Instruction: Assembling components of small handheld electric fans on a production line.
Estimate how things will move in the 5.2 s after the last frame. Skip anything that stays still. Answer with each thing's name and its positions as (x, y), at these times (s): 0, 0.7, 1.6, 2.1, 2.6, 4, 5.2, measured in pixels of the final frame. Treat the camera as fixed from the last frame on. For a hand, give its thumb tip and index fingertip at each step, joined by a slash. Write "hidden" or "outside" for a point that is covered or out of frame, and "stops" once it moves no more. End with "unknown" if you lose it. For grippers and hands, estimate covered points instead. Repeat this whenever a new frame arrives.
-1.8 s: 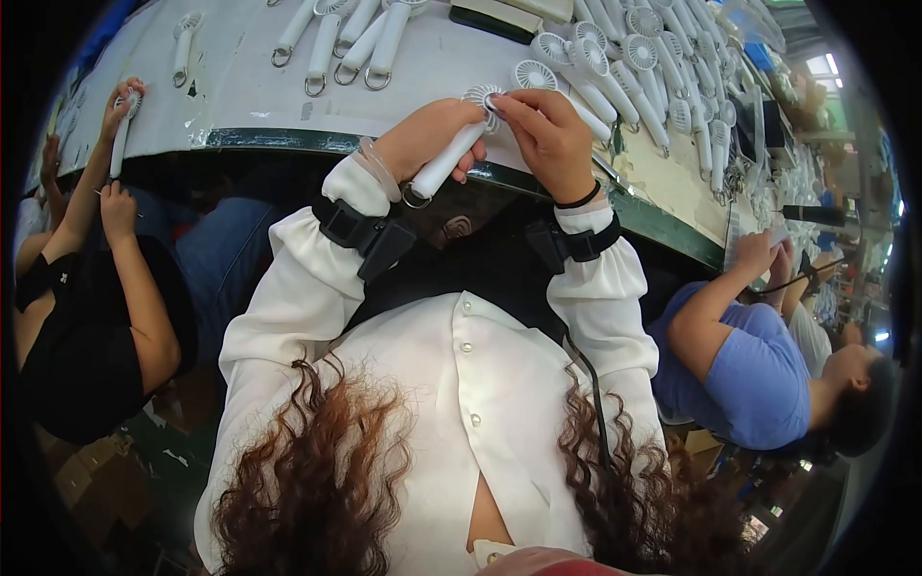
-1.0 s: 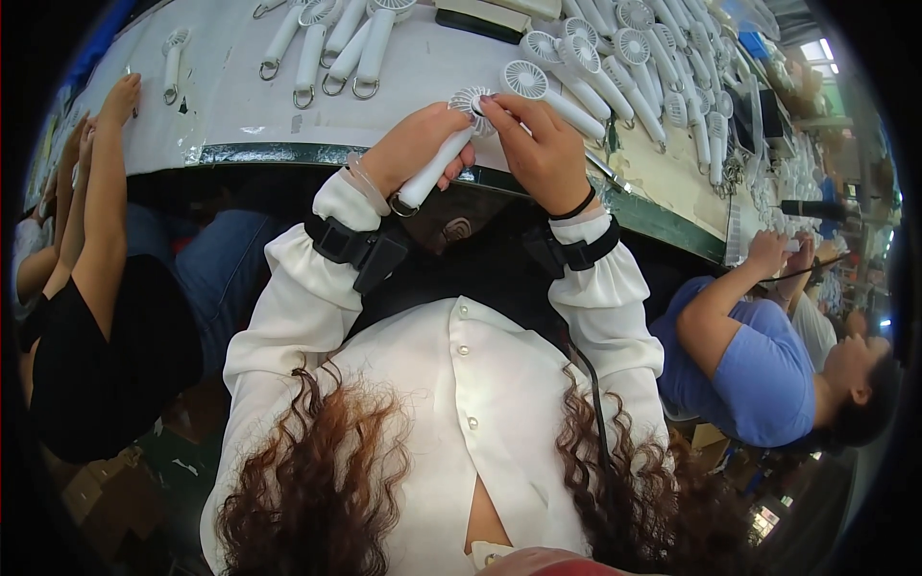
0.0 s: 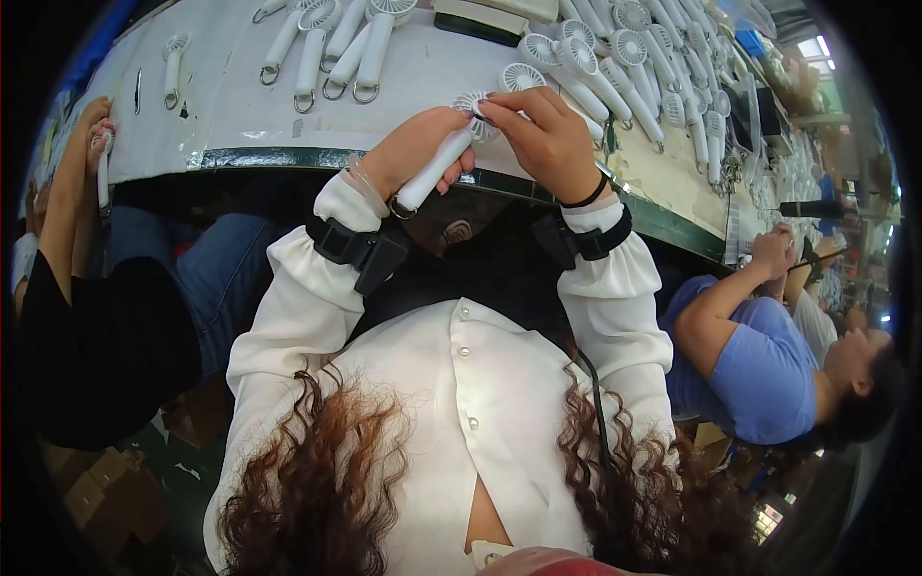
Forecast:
white handheld fan: (444, 156) (445, 154) (446, 153) (446, 153) (447, 157) (461, 125) (469, 12)
right hand: (505, 125)/(485, 109) (510, 130)/(485, 107) (510, 136)/(484, 107) (509, 140)/(482, 105) (510, 142)/(480, 110) (496, 84)/(489, 54) (505, 0)/outside

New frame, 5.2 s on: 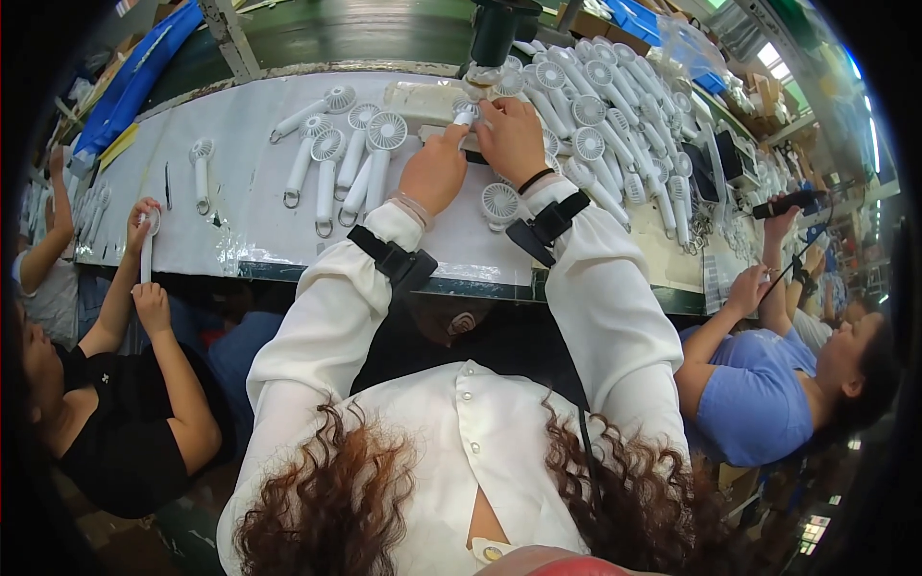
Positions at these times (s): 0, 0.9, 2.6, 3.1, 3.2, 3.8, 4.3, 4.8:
white handheld fan: (451, 138) (450, 130) (400, 199) (364, 167) (370, 169) (361, 181) stops
white handheld fan: (511, 212) (511, 212) (511, 212) (511, 212) (511, 212) (511, 212) (502, 202) (445, 214)
left hand: (460, 157)/(461, 130) (456, 147)/(459, 125) (400, 218)/(403, 187) (360, 190)/(355, 162) (372, 196)/(365, 165) (415, 223)/(410, 188) (437, 230)/(430, 193) (436, 189)/(455, 183)
right hand: (480, 120)/(483, 110) outside outside unknown

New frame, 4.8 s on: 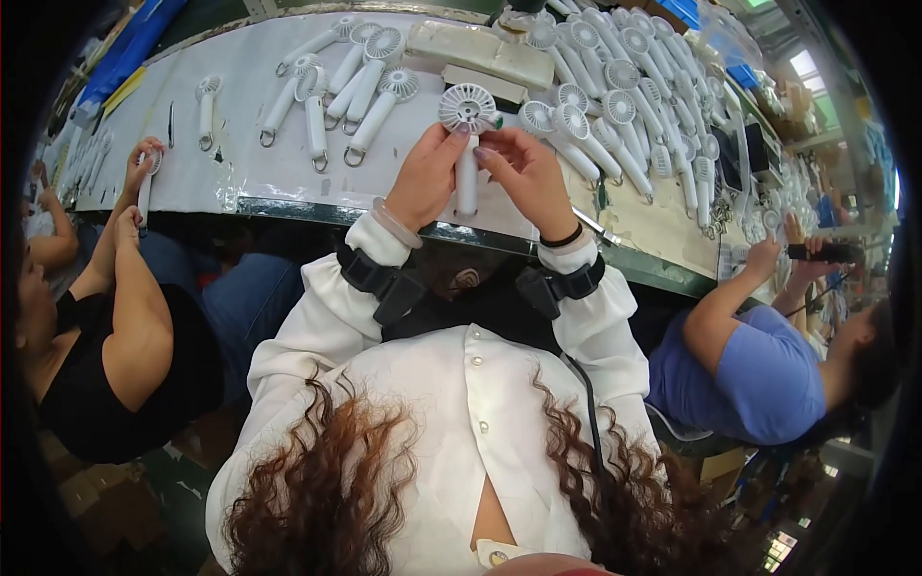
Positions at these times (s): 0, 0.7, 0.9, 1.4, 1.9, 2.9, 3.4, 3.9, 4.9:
white handheld fan: (467, 154) (466, 179) (463, 181) (461, 191) stops
left hand: (458, 128)/(478, 125) (466, 139)/(488, 149) (467, 140)/(486, 152) (483, 154)/(486, 170) (483, 152)/(491, 174) (481, 154)/(476, 168) stops
right hand: (484, 158)/(482, 137) (509, 161)/(506, 138) (517, 157)/(511, 137) (510, 145)/(499, 131) (502, 153)/(488, 142) (500, 155)/(499, 138) stops

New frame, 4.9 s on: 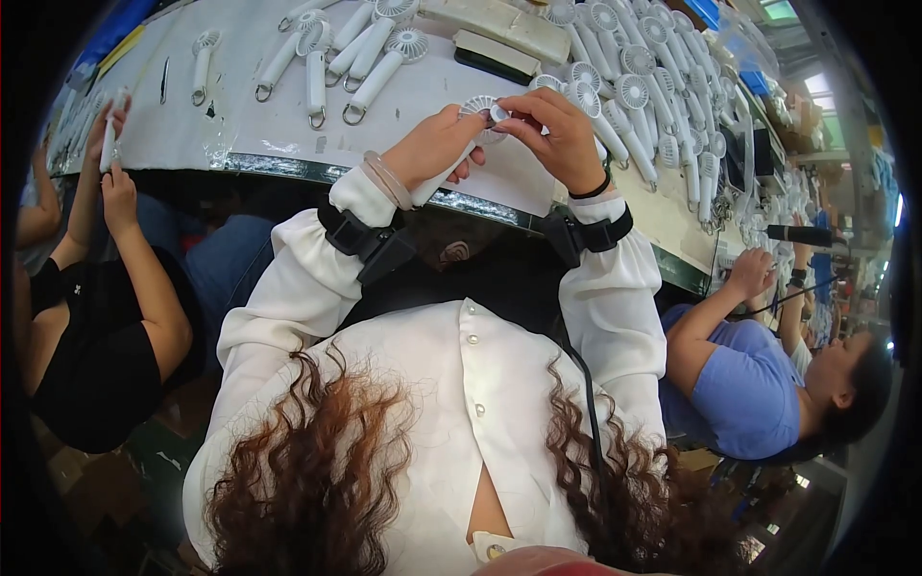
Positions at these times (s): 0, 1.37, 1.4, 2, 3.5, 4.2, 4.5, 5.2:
white handheld fan: (455, 156) (461, 160) (461, 160) (457, 159) (455, 157) (463, 149) (464, 149) (495, 87)
left hand: (482, 114)/(480, 133) (482, 119)/(491, 137) (482, 119)/(491, 137) (476, 121)/(485, 139) (476, 125)/(473, 137) (480, 126)/(480, 125) (484, 124)/(484, 121) (485, 117)/(480, 78)
right hand: (503, 126)/(505, 105) (505, 133)/(506, 117) (506, 133)/(506, 117) (516, 132)/(503, 119) (523, 143)/(498, 124) (504, 118)/(494, 84) (504, 114)/(492, 86) (529, 50)/(534, 42)

